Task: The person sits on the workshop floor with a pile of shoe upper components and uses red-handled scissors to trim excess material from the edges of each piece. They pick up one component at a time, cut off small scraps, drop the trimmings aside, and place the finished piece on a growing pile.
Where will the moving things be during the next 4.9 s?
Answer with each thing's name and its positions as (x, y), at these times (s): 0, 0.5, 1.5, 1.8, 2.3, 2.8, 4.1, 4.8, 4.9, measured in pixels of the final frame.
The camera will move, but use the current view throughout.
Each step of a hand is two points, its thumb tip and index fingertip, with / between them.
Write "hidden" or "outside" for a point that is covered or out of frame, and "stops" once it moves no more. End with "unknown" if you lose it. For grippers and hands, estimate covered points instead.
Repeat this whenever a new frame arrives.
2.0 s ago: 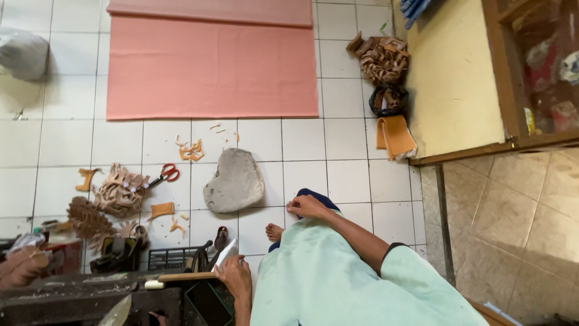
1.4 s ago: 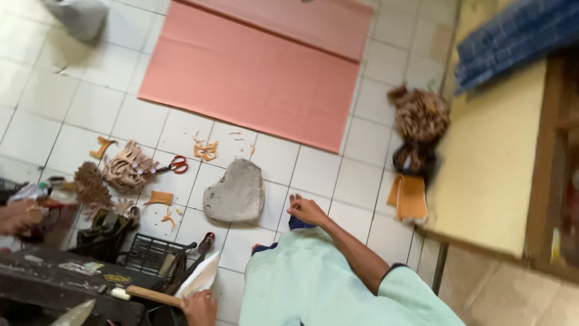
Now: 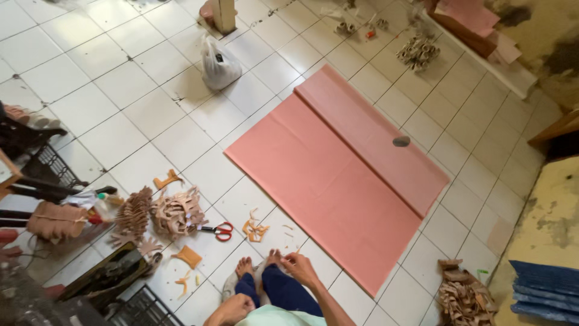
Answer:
red-handled scissors: (217, 231) (217, 231) (215, 237) (218, 237) (253, 220) (256, 215) (261, 233) stops
large pile of beige shoe uppers: (177, 213) (177, 213) (177, 213) (177, 213) (177, 213) (177, 213) (177, 213) (177, 213) (209, 207)
orange-backed padded shoe piece: (188, 256) (188, 256) (188, 256) (188, 256) (188, 256) (188, 256) (188, 256) (186, 233) (195, 225)
left hand: (258, 301)/(262, 303) (272, 301)/(266, 299) (255, 246)/(251, 240) (255, 248)/(253, 244) (240, 259)/(239, 257) (238, 254)/(233, 252) (185, 224)/(173, 224) (188, 233)/(184, 233) (207, 225)/(200, 223)
right hand: (275, 254)/(277, 254) (285, 246)/(285, 252) (216, 240)/(212, 231) (219, 243)/(214, 231) (249, 234)/(249, 221) (248, 231)/(253, 224) (251, 238)/(255, 231) stops

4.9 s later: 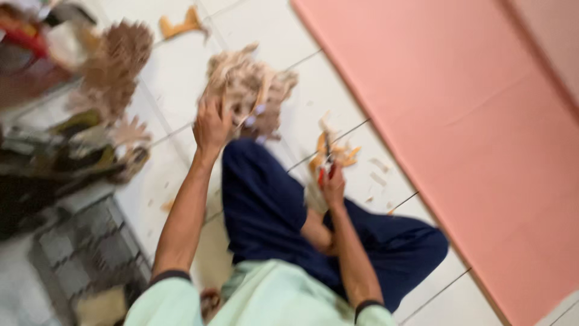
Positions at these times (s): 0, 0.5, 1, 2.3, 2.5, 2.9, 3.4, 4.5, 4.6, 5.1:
red-handled scissors: (327, 163) (331, 163) (326, 164) (388, 178) (380, 214) (368, 195) (350, 187) stops
beige shoe upper with braided strap: hidden hidden hidden (342, 173) (351, 201) (330, 192) (320, 191) stops
small bunch of tan shoe uppers: hidden hidden hidden hidden hidden hidden hidden (380, 119) (417, 138) (406, 181)
large pile of beige shoe uppers: (248, 92) (248, 98) (248, 98) (248, 98) (248, 98) (248, 98) (260, 101) (256, 101) stops
orange-backed padded shoe piece: (214, 96) (232, 114) (232, 114) (232, 114) (232, 114) (232, 114) hidden hidden hidden hidden
left hand: (236, 102)/(223, 94) (319, 150)/(319, 142) (298, 106)/(294, 108) (345, 141)/(335, 136) (368, 189)/(372, 167) (322, 158)/(322, 148) (264, 111)/(247, 87) (268, 116)/(242, 76) (270, 115)/(242, 77) (300, 123)/(296, 107)
right hand: (320, 153)/(332, 145) (323, 160)/(334, 148) (316, 162)/(327, 152) (375, 174)/(378, 167) (364, 204)/(374, 197) (349, 181)/(358, 175) (340, 181)/(352, 169) (390, 126)/(395, 113) (418, 149)/(440, 128) (350, 186)/(365, 179)

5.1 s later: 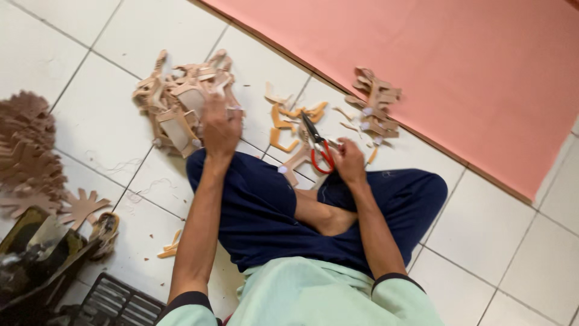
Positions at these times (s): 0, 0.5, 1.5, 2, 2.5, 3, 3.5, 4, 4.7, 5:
red-handled scissors: (318, 144) (346, 161) (373, 190) (364, 194) (349, 205) (356, 202) (363, 210) (363, 209) (370, 213) (368, 222)
beige shoe upper with braided strap: (299, 159) (311, 148) (308, 140) (285, 147) (294, 146) (303, 137) (307, 133) (306, 137) (311, 160) (309, 140)
left hand: (241, 104)/(228, 89) (313, 155)/(311, 143) (323, 146)/(322, 140) (314, 149)/(312, 131) (323, 151)/(324, 134) (333, 143)/(334, 123) (343, 140)/(345, 119) (342, 147)/(342, 125) (337, 163)/(343, 150) (330, 163)/(339, 155)
right hand: (323, 141)/(334, 127) (327, 154)/(333, 148) (354, 184)/(356, 180) (355, 190)/(343, 185) (343, 204)/(330, 211) (349, 199)/(335, 202) (362, 209)/(340, 206) (359, 208)/(340, 211) (369, 209)/(344, 212) (369, 224)/(345, 220)

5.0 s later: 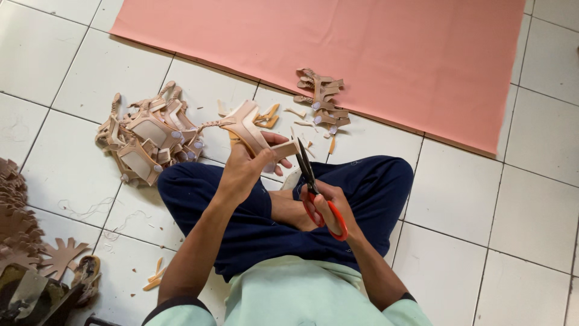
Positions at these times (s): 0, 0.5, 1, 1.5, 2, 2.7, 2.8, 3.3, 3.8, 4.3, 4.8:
beige shoe upper with braided strap: (249, 132) (262, 123) (290, 117) (293, 114) (289, 108) (291, 130) (287, 129) (287, 131) (283, 126) (292, 139) (296, 145)
left hand: (274, 149)/(283, 141) (274, 146)/(270, 135) (280, 138)/(278, 117) (285, 135)/(283, 114) (284, 128)/(282, 105) (280, 139)/(284, 124) (278, 138)/(280, 125) (279, 147)/(279, 135) (280, 150)/(278, 132) (283, 140)/(286, 127) (290, 151)/(288, 134)
right hand: (320, 196)/(306, 202) (310, 191)/(306, 196) (310, 190)/(307, 195) (311, 183)/(306, 190) (311, 187)/(305, 189) (308, 197)/(306, 205) (308, 199)/(303, 206) (306, 199)/(301, 208) (307, 201)/(300, 207) (310, 191)/(304, 202) (311, 192)/(306, 206)

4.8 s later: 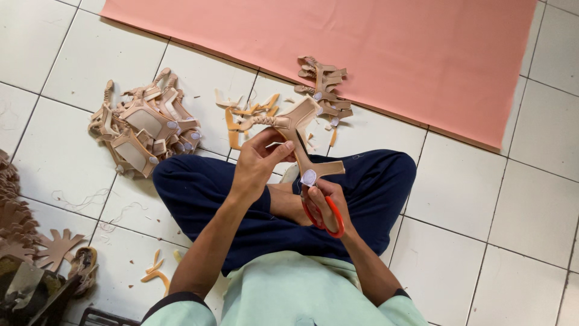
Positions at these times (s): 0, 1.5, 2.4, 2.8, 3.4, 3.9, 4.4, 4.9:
red-handled scissors: (313, 186) (312, 180) (317, 189) (319, 193) (318, 192) (344, 166) (348, 160) (345, 161)
beige shoe upper with braided strap: (298, 139) (268, 150) (281, 139) (280, 140) (291, 154) (309, 153) (329, 154) (326, 163)
left hand: (291, 144)/(290, 126) (272, 127)/(271, 122) (283, 148)/(277, 124) (283, 148)/(281, 130) (286, 152)/(286, 133) (295, 172)/(290, 167) (242, 133)/(243, 129) (297, 144)/(299, 141)
right hand: (313, 187)/(307, 200) (312, 182)/(302, 186) (313, 194)/(307, 195) (311, 198)/(311, 202) (312, 194)/(309, 201) (317, 171)/(331, 159) (324, 159)/(336, 158) (325, 160)/(335, 157)

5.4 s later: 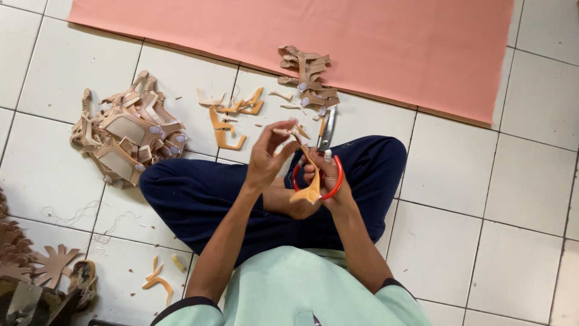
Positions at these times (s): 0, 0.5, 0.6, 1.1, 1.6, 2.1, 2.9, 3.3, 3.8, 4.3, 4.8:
red-handled scissors: (322, 156) (330, 156) (329, 157) (319, 190) (317, 192) (325, 169) (352, 178) (350, 162) (315, 147) (297, 147) (282, 152)
beige shoe upper with braided strap: (309, 163) (306, 165) (306, 165) (286, 164) (284, 170) (291, 142) (311, 77) (309, 70) (303, 73) stops
left hand: (294, 143)/(290, 124) (295, 158)/(295, 147) (295, 156)/(296, 147) (270, 145)/(270, 138) (269, 153)/(272, 146) (252, 134)/(248, 129) (313, 94)/(299, 75) (301, 91)/(314, 73) (268, 138)/(266, 122) (98, 126)/(71, 122) (111, 127)/(100, 131)
right hand: (315, 153)/(311, 152) (308, 157)/(316, 154) (308, 158)/(315, 154) (319, 189)/(312, 197) (324, 188)/(310, 206) (303, 170)/(309, 162) (340, 170)/(339, 174) (338, 156)/(337, 160) (304, 147)/(304, 145) (286, 152)/(288, 149) (272, 158)/(275, 153)

